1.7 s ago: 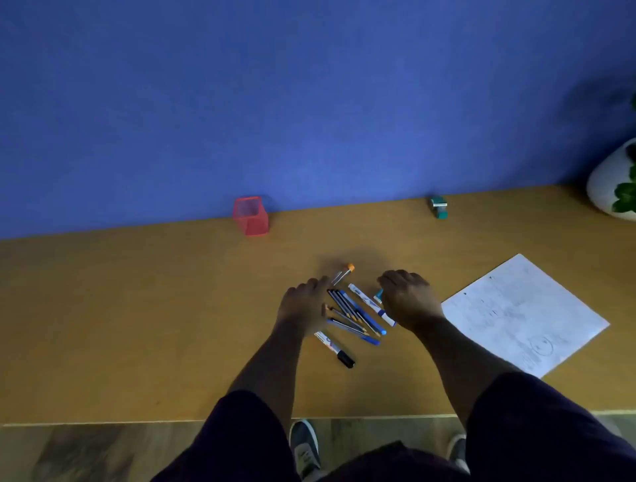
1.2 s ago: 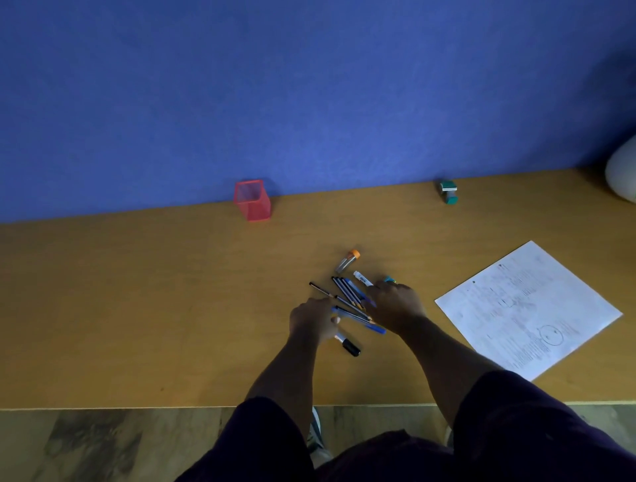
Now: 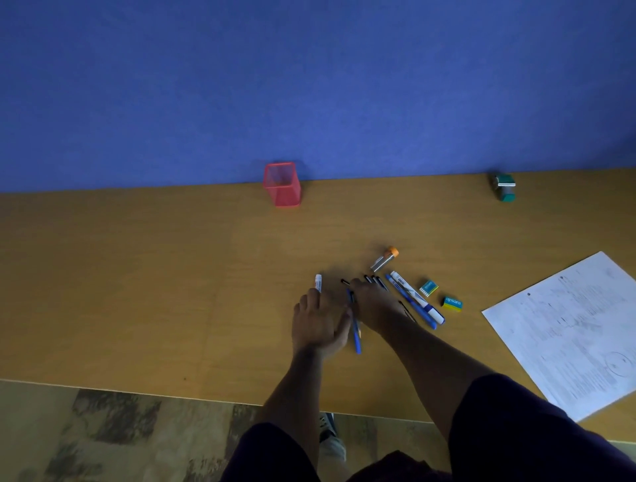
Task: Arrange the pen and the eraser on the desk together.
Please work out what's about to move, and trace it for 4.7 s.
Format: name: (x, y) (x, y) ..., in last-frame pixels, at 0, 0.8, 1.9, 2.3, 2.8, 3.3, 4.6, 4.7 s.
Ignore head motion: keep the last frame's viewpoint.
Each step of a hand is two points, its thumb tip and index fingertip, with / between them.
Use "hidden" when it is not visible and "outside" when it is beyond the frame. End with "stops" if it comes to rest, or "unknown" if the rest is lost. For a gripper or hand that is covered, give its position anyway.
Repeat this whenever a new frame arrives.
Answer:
white marker with black cap: (318, 296) (301, 275) (266, 294) stops
gray pen with blue cap: (355, 323) hidden (276, 300) stops
white marker with blue band: (417, 297) (417, 297) (417, 297) (405, 293) (414, 299) (414, 299) (408, 296) (404, 297)
clear tube with orange cap: (385, 259) (385, 259) (340, 265) (323, 268) (290, 262) stops
dark striped pencil: (351, 298) (314, 277) (279, 280) stops
bunch of dark striped pencils: (382, 289) (382, 289) (383, 299) (377, 298) (352, 295) (320, 284) (293, 290) (293, 290)
left hand: (345, 312)/(326, 299) (310, 295)/(308, 268) (368, 282)/(371, 255) (319, 289)/(327, 265) (338, 302)/(334, 289) (326, 307)/(326, 284) (379, 319)/(373, 305) (376, 317)/(369, 301)
right hand: (349, 302)/(353, 296) (334, 298)/(320, 293) (384, 284)/(376, 260) (386, 309)/(386, 296) (355, 301)/(363, 297) (365, 309)/(351, 305) (411, 306)/(409, 293) (405, 306)/(407, 295)

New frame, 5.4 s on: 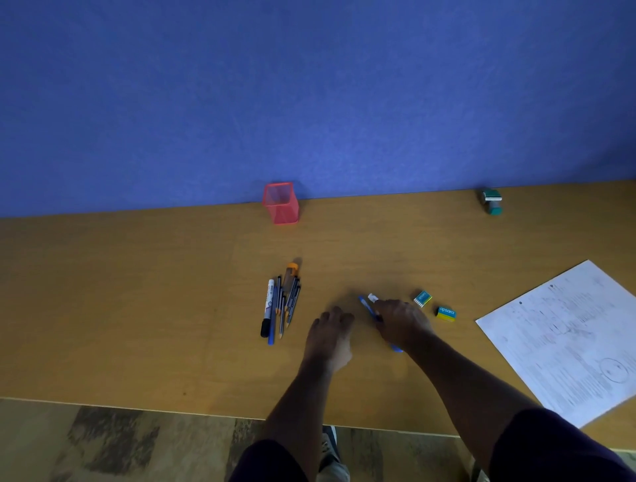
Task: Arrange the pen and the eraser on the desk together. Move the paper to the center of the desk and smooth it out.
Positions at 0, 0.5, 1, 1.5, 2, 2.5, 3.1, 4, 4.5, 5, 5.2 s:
light blue pen: (380, 322) (333, 330) (284, 317) (276, 329) (276, 329) (277, 330) (277, 331) hidden hidden (284, 328) (284, 328)
white marker with blue band: (390, 313) (386, 321) (386, 321) (390, 324) (355, 302) (303, 264) (289, 266) (285, 267) stops
bunch of dark striped pencils: (291, 301) (291, 301) (291, 301) (291, 301) (291, 301) hidden hidden (274, 280) (269, 284) (271, 294) (271, 294)
small teal and white eraser: (422, 298) (422, 298) (422, 298) (416, 302) (383, 292) (348, 284) (305, 269) (301, 270) (295, 274) stops
small teal and yellow eraser: (446, 313) (446, 313) (446, 313) (413, 308) (383, 303) (345, 292) (297, 272) (293, 272) (287, 274) stops
left hand: (343, 340)/(347, 322) (337, 329)/(327, 313) (285, 332)/(289, 308) (381, 343)/(408, 317) (365, 317)/(357, 304) (304, 286)/(308, 262) (307, 310)/(274, 283) (303, 306)/(296, 281) (306, 306)/(297, 283) (359, 287)/(355, 274) (387, 279)/(389, 271)
right hand: (375, 314)/(373, 302) (343, 333)/(343, 333) (370, 308)/(375, 294) (418, 302)/(417, 292) (385, 312)/(381, 290) (348, 298)/(350, 282) (304, 279)/(312, 258) (304, 289)/(303, 267) (309, 300)/(297, 280) (375, 278)/(376, 279) (422, 283)/(412, 270)

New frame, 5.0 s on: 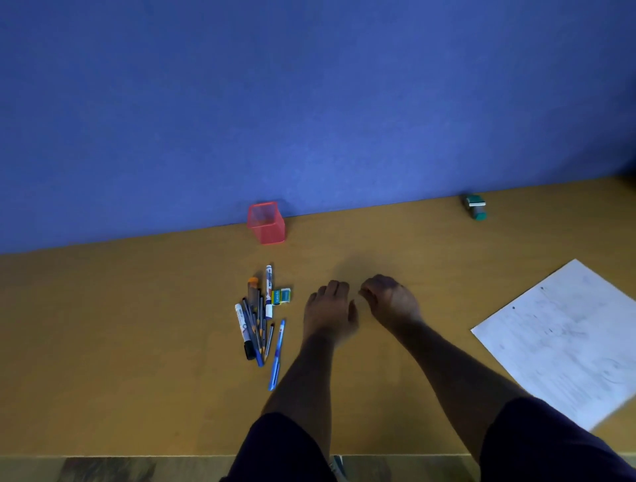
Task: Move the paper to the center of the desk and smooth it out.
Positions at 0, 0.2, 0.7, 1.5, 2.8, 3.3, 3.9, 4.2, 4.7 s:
white paper sheet with writing: (576, 342) (576, 342) (576, 342) (573, 344) (482, 279) (407, 280) (388, 294) (395, 301) (400, 304)
left hand: (352, 305)/(347, 292) (380, 295)/(380, 287) (473, 307)/(466, 312) (516, 343)/(493, 317) (452, 317)/(448, 310) (373, 321)/(364, 319) (361, 342)/(343, 307) (368, 352)/(354, 317) (368, 352)/(354, 318)
right hand: (367, 294)/(368, 296) (415, 296)/(404, 284) (526, 321)/(552, 312) (584, 373)/(635, 391) (534, 324)/(531, 324) (458, 309)/(457, 306) (440, 318)/(440, 311) (452, 323)/(452, 316) (453, 329)/(457, 323)

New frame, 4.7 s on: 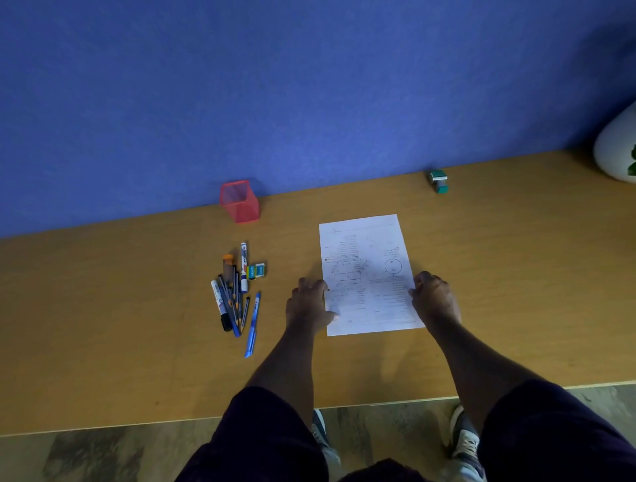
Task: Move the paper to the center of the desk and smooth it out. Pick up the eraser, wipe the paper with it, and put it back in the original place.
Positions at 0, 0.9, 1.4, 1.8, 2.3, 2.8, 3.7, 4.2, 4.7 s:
green and gray stamp-like eraser: (438, 181) (438, 181) (438, 181) (438, 181) (438, 181) (438, 181) (441, 178) (431, 192) (412, 228)
left hand: (338, 317)/(324, 288) (338, 317)/(330, 277) (341, 314)/(331, 281) (365, 268)/(356, 257) (406, 234)/(402, 203) (419, 215)/(424, 187) (441, 211)/(439, 184) (436, 202)/(433, 193) (402, 237)/(402, 227)
right hand: (414, 292)/(418, 286) (416, 298)/(394, 268) (414, 294)/(392, 272) (405, 275)/(405, 253) (424, 243)/(431, 223) (437, 213)/(442, 189) (448, 184)/(447, 183) (439, 193)/(438, 196) (415, 226)/(416, 227)

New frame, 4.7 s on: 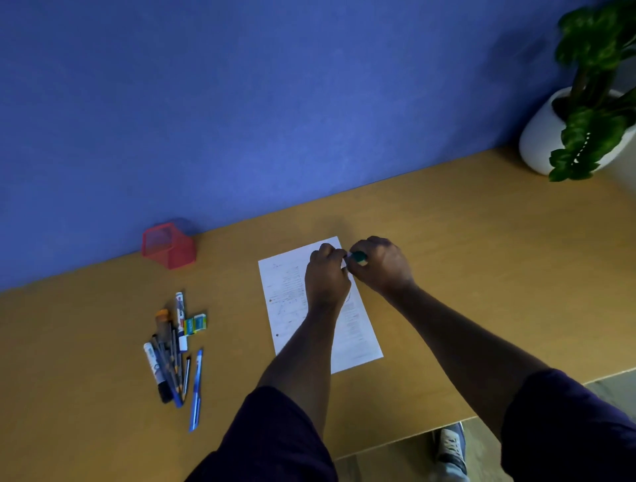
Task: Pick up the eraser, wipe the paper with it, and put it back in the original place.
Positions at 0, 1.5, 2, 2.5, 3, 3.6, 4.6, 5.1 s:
green and gray stamp-like eraser: (353, 257) (333, 285) (331, 288) (330, 293) (332, 300) (335, 308) (355, 351) (354, 355)
left hand: (344, 268)/(343, 257) (321, 297)/(328, 294) (327, 298)/(328, 293) (322, 309)/(326, 301) (322, 310)/(328, 301) (330, 323)/(331, 314) (344, 362)/(339, 352) (353, 361)/(351, 354)
right hand: (355, 257)/(357, 256) (334, 289)/(347, 299) (327, 294)/(339, 305) (330, 298)/(344, 305) (336, 297)/(349, 308) (334, 310)/(348, 313) (338, 327)/(361, 340) (340, 338)/(361, 341)

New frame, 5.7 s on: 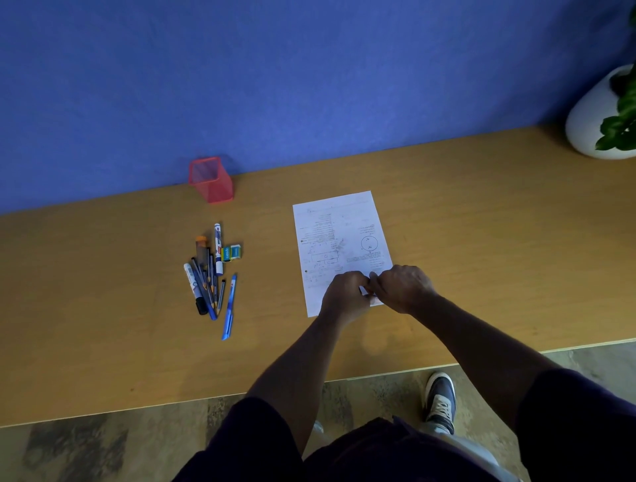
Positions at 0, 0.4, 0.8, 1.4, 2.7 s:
left hand: (375, 296)/(373, 289) (376, 294)/(372, 287) (360, 273)/(372, 275) (375, 271)/(384, 280) (376, 245)/(376, 257)
right hand: (370, 272)/(389, 287) (369, 271)/(388, 290) (376, 279)/(394, 295) (384, 286)/(392, 293) (396, 231)/(410, 252)

